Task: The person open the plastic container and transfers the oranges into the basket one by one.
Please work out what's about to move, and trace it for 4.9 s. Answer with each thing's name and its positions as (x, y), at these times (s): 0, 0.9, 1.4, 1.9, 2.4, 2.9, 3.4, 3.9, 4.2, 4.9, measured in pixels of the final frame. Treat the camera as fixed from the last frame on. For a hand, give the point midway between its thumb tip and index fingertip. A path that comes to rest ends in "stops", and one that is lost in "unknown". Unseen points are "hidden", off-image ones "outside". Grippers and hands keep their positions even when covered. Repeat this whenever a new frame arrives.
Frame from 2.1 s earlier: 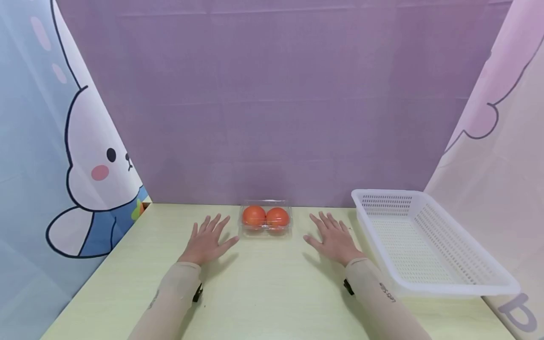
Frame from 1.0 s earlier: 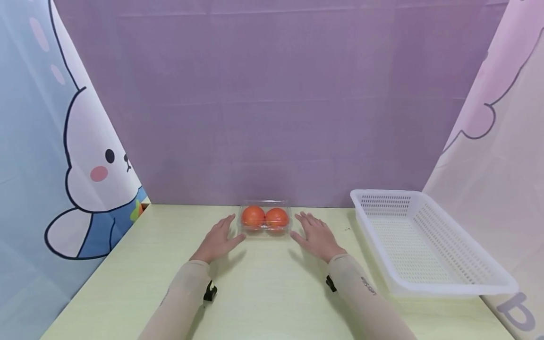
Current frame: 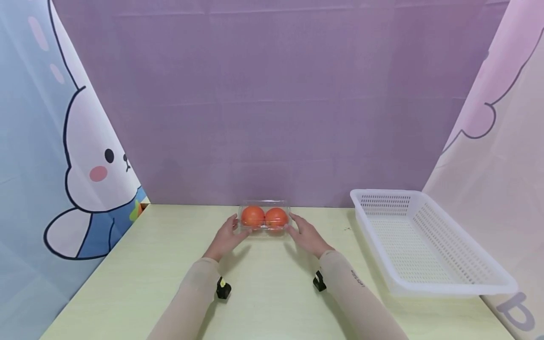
clear plastic clamshell container: (264, 218) (265, 219) (266, 220) (267, 223) (270, 225) (274, 229) stops
orange: (276, 219) (276, 220) (278, 222) (279, 224) (282, 227) (286, 230) (287, 233) stops
orange: (252, 217) (253, 218) (255, 219) (256, 223) (258, 225) (261, 228) (263, 231) stops
left hand: (241, 222) (241, 223) (242, 224) (243, 227) (246, 230) (248, 233) (251, 236) stops
right hand: (286, 219) (285, 222) (287, 224) (288, 227) (292, 231) (295, 234) (298, 237) (299, 238) (300, 234) (300, 226)

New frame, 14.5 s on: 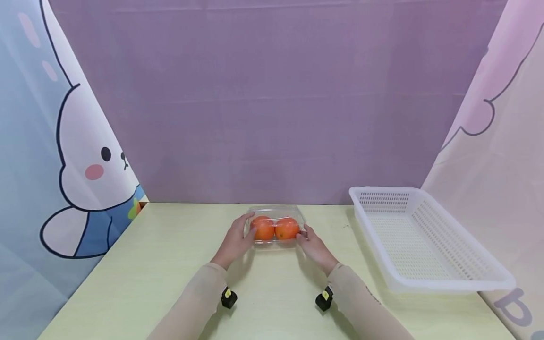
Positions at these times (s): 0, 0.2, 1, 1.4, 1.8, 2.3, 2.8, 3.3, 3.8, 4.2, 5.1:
left hand: (253, 221) (253, 220) (252, 214) (251, 213) (252, 210) (251, 205) (250, 204) (250, 204) (251, 206) (249, 210) (247, 225)

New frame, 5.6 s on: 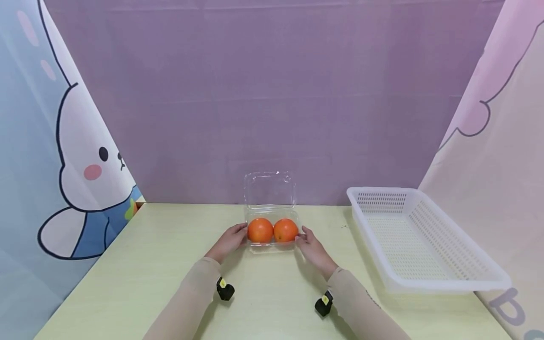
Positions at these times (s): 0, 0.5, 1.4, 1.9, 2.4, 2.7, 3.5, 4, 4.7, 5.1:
clear plastic clamshell container: (272, 224) (273, 226) (274, 231) (274, 234) (274, 235) stops
orange: (286, 231) (286, 234) (288, 238) stops
right hand: (298, 231) (298, 234) (298, 238) stops

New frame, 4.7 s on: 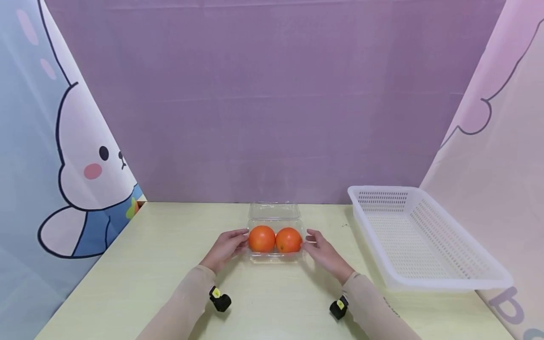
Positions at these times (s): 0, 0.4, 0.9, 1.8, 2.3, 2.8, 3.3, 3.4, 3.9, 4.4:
right hand: (302, 236) (301, 233) (292, 232) (281, 237) (279, 239) (278, 240) (279, 239) (279, 239) (277, 237) (277, 235)

